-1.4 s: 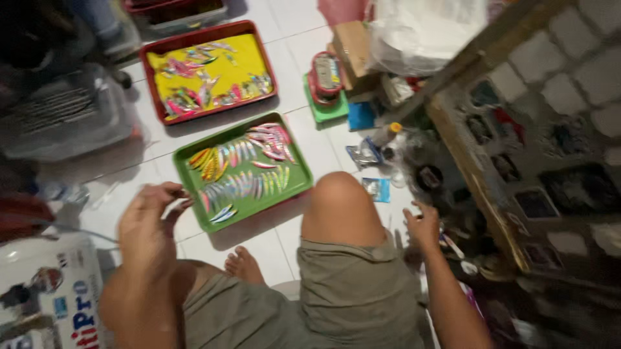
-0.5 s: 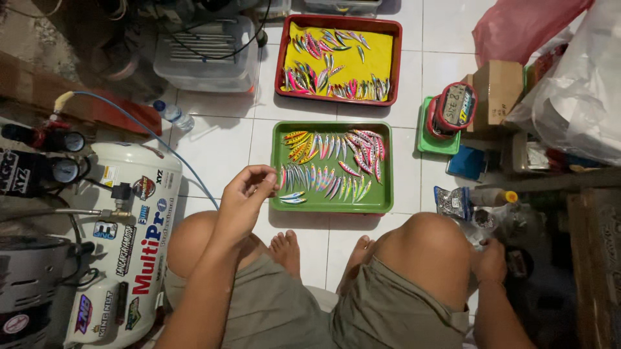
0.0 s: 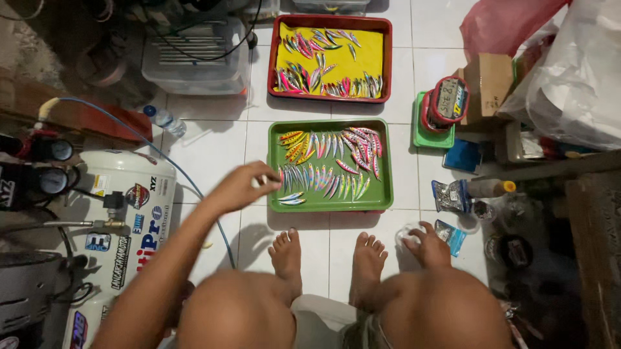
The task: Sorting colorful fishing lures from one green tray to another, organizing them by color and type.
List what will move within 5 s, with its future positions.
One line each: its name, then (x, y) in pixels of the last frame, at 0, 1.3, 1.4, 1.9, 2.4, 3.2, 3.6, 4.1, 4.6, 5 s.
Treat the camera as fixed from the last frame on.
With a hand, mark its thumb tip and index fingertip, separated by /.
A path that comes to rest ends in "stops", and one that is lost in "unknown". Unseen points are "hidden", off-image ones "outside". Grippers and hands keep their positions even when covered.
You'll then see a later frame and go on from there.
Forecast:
small clear jar: (410, 236) (402, 223) stops
blue and silver lure: (292, 202) hidden hidden (319, 165) (331, 165) (324, 173) (306, 189) (300, 186) stops
left hand: (279, 186)/(280, 179) (301, 197)/(304, 194) (301, 198)/(303, 195) (302, 172)/(302, 173) (313, 180)/(316, 179) (313, 187)/(313, 184) (296, 197)/(295, 198) (275, 185)/(268, 173) (274, 190)/(266, 177) (270, 185)/(265, 174)
right hand: (406, 240)/(411, 238) (409, 228)/(405, 219) (404, 232)/(401, 222) (397, 227)/(404, 221) (343, 198)/(338, 176) (385, 182)/(388, 169) (408, 204)/(409, 197) (387, 184)/(394, 178) stops

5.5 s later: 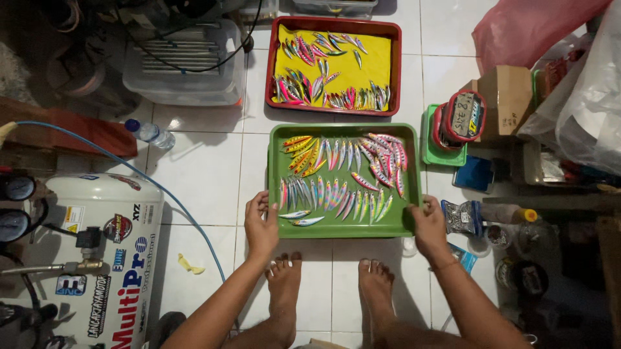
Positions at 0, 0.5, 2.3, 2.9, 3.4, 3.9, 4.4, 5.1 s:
green tray full of lures: (344, 180) (421, 149) (341, 187) stops
plain green tray: hidden (323, 189) (227, 186) stops
blue and silver lure: (294, 214) (294, 214) (294, 214) (294, 214) (294, 214) (305, 197) (340, 214) (342, 222)
left hand: (274, 206)/(266, 193) (271, 195)/(266, 188) (284, 258)/(277, 249) (289, 217)/(288, 218) (293, 217)/(291, 219) (296, 214)/(296, 209) (330, 230)/(326, 219) (334, 236)/(330, 226)
right hand: (409, 205)/(415, 200) (479, 201)/(488, 188) (401, 211)/(409, 206) (420, 257)/(416, 246) (414, 255)/(414, 245) (419, 253)/(416, 242) (373, 241)/(361, 220) (360, 245)/(347, 223)

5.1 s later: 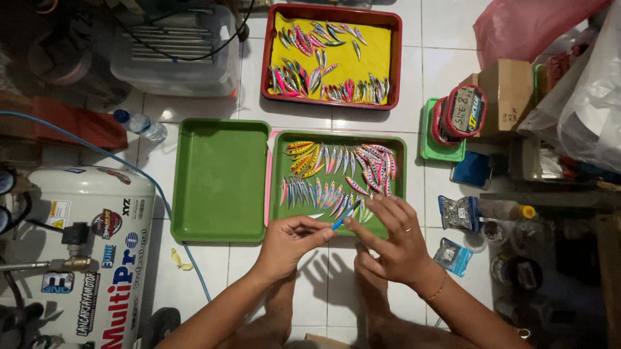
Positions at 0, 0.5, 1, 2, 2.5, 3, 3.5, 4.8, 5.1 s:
small clear jar: (408, 240) (408, 240) (408, 240) (408, 240) (408, 240) (408, 240) (408, 239) (419, 223) (415, 218)
blue and silver lure: (342, 220) (342, 221) (273, 183) (259, 202) stops
blue and silver lure: (314, 216) (314, 216) (314, 216) (314, 216) (314, 216) (321, 199) (321, 199) (336, 199) (343, 203)
left hand: (332, 235)/(329, 223) (333, 234)/(329, 223) (275, 199)/(269, 189) (255, 211)/(252, 211) (296, 213)/(294, 217) (305, 218)/(305, 212) (309, 217)/(307, 210) (321, 218)/(320, 210) (327, 220)/(325, 212)
right hand: (359, 244)/(346, 222) (357, 244)/(347, 221) (421, 203)/(423, 183) (428, 240)/(427, 233) (416, 251)/(411, 241) (428, 238)/(419, 230) (412, 248)/(409, 237) (413, 227)/(422, 218) (400, 222)/(403, 203)

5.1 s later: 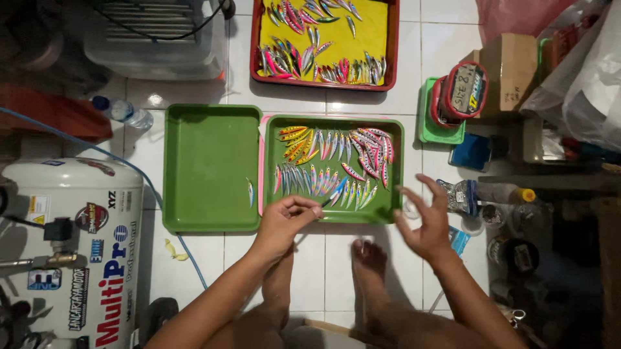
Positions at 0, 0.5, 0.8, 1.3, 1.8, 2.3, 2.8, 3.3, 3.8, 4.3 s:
blue and silver lure: (337, 192) (339, 195) (339, 195) (302, 182) (240, 189) (247, 189) stops
left hand: (320, 210)/(318, 202) (322, 217)/(321, 207) (322, 218)/(320, 208) (284, 204)/(283, 195) (235, 208)/(233, 206) (250, 205)/(247, 201) (296, 201)/(291, 196) (284, 193)/(276, 193) (278, 190)/(275, 190) (268, 189)/(266, 189)
right hand: (396, 211)/(400, 191) (342, 228)/(335, 204) (343, 228)/(337, 202) (373, 208)/(374, 179) (386, 206)/(395, 183) (391, 205)/(397, 185) (417, 221)/(418, 209) (414, 224)/(414, 208) (418, 221)/(417, 208) (420, 218)/(420, 207)

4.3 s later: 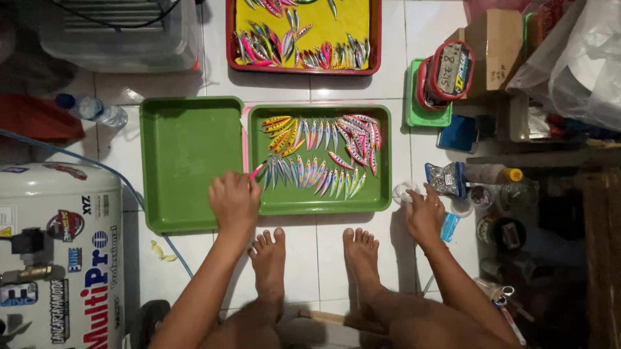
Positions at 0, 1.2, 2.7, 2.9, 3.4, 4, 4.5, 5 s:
pink and silver lure: (257, 172) (310, 197) (225, 193) (225, 190) hidden hidden (222, 193) (222, 193)
dark-backed silver lure: (267, 174) (267, 174) (267, 174) (267, 174) (267, 174) (261, 174) (290, 186) (307, 198)
left hand: (251, 184)/(249, 185) (304, 210)/(301, 200) (227, 206)/(223, 203) (228, 198)/(224, 194) (266, 190)/(259, 189) (255, 190)/(252, 190) (277, 202)/(288, 206) (297, 213)/(304, 217)
right hand: (409, 203)/(408, 193) (329, 214)/(316, 195) (375, 195)/(377, 171) (394, 190)/(395, 172) (407, 209)/(405, 194) (409, 202)/(407, 185) (340, 207)/(324, 193) (324, 217)/(308, 205)

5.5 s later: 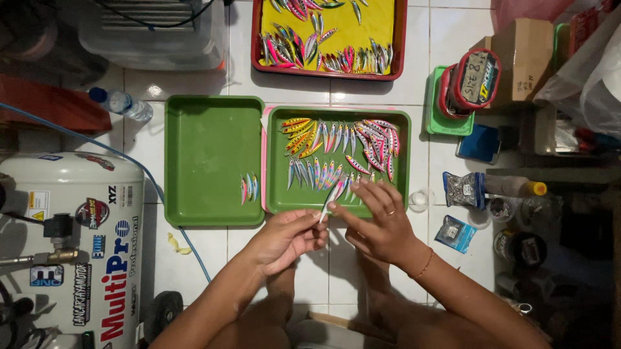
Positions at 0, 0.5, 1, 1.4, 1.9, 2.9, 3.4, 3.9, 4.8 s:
dark-backed silver lure: (330, 201) (329, 201) (238, 170) (233, 187) (234, 188) stops
dark-backed silver lure: (290, 174) (290, 174) (290, 174) (290, 174) (290, 174) (289, 167) (310, 181) (333, 193) (316, 188)
left hand: (319, 215)/(325, 221) (319, 216)/(324, 222) (238, 188)/(238, 188) (231, 202)/(230, 205) (269, 184)/(263, 182) (284, 186)/(278, 186) (301, 194)/(306, 194) (322, 205)/(328, 210) (299, 201)/(305, 202)
right hand: (343, 223)/(333, 207) (343, 226)/(333, 211) (415, 194)/(419, 170) (417, 195)/(423, 173) (431, 200)/(432, 183) (428, 213)/(428, 198) (414, 198)/(404, 178) (351, 216)/(337, 199) (386, 199)/(382, 175)

